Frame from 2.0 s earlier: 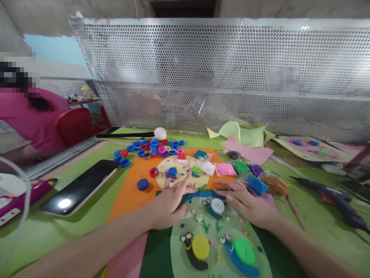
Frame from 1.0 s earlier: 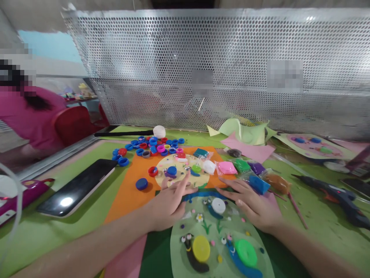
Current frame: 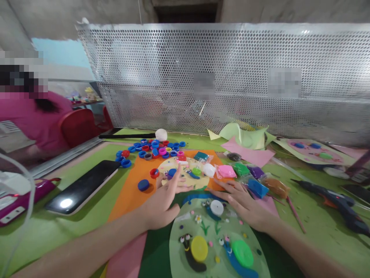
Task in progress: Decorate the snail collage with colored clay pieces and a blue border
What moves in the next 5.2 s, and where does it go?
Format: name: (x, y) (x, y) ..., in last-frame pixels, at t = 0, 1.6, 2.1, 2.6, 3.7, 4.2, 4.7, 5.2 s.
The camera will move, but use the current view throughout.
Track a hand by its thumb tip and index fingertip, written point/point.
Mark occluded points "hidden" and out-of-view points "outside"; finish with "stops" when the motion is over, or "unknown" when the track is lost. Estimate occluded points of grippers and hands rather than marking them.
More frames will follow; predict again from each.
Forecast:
right hand: (223, 198)/(211, 189) (234, 196)/(219, 186) (233, 197)/(217, 193) (232, 194)/(215, 193) (237, 201)/(220, 191) (241, 206)/(222, 197) (245, 201)/(224, 198) (246, 202)/(226, 201)

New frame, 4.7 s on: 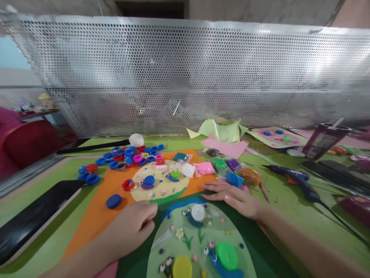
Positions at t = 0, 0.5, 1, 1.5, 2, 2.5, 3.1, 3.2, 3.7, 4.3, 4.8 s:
left hand: (147, 222)/(144, 222) (146, 223)/(144, 222) (146, 223)/(144, 222) (145, 224)/(144, 223) (146, 223)/(144, 223) (146, 223)/(143, 223) (147, 226)/(161, 219) (148, 227)/(163, 222) (148, 224)/(161, 216) (157, 227)/(164, 219) (168, 235)/(175, 218)
right hand: (220, 199)/(203, 199) (221, 199)/(205, 201) (223, 197)/(203, 190) (224, 194)/(205, 184) (222, 193)/(205, 186) (218, 210)/(202, 187) (216, 207)/(202, 195) (216, 209)/(200, 195) (214, 215)/(197, 196) (211, 218)/(195, 184) (212, 208)/(199, 176)

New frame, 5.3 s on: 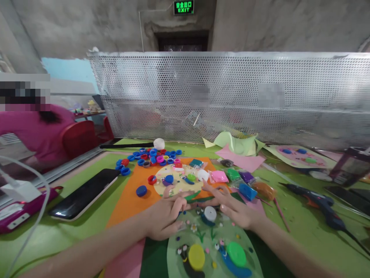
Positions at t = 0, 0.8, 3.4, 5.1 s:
green paper snail collage: (209, 243) (209, 242) (208, 228) (199, 232)
left hand: (181, 221)/(184, 213) (174, 213)/(172, 197) (175, 200)/(173, 204) (162, 200)/(174, 195)
right hand: (219, 208)/(203, 183) (226, 201)/(218, 190) unknown

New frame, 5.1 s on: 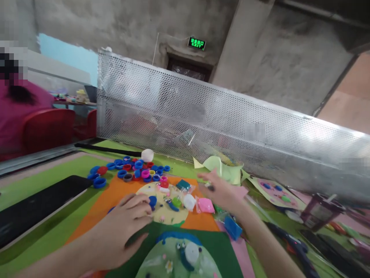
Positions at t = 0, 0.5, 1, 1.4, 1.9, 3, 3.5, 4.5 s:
small plastic bag of white clay: (190, 202) (189, 202) (182, 229) (193, 241) (195, 256) (196, 250) (193, 257) (195, 262)
left hand: (141, 234)/(156, 229) (149, 245)/(160, 246) (160, 236)/(174, 227) (188, 235)/(180, 212) (202, 269)/(192, 243) (181, 241)/(178, 234) (178, 257)/(169, 199) (184, 261)/(165, 201)

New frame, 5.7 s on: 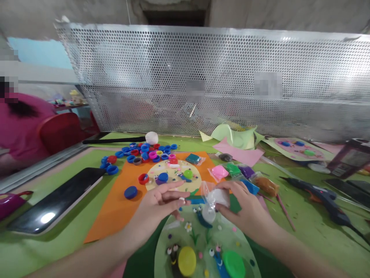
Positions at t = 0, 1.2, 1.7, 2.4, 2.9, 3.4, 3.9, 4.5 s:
small plastic bag of white clay: (216, 198) (210, 207) (209, 208) (204, 221) (204, 221) (205, 220) (213, 206) (213, 215)
left hand: (186, 199)/(183, 183) (200, 211)/(192, 217) (181, 203)/(187, 199) (186, 212)/(192, 220) (185, 215)/(192, 224) (185, 208)/(190, 217) (186, 208)/(187, 203) (194, 214)/(189, 222)
right hand: (220, 202)/(217, 192) (212, 211)/(209, 196) (216, 210)/(214, 197) (211, 227)/(207, 212) (212, 227)/(207, 218) (213, 222)/(209, 216) (219, 212)/(212, 190) (210, 227)/(206, 207)

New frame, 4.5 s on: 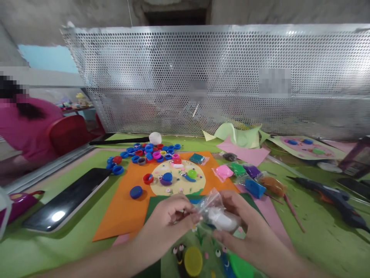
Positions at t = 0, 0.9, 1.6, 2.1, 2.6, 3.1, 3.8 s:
small plastic bag of white clay: (219, 215) (218, 234) (224, 193) (209, 188) (208, 183) stops
left hand: (199, 214)/(195, 222) (202, 225)/(197, 237) (193, 203)/(199, 199) (193, 207)/(192, 210) (206, 243)/(218, 232) (212, 262)/(217, 252) (213, 253)/(218, 245)
right hand: (216, 227)/(211, 207) (215, 219)/(216, 234) (217, 177)/(219, 184) (205, 194)/(200, 182) (207, 226)/(191, 207) (214, 231)/(200, 221) (210, 227)/(196, 203)

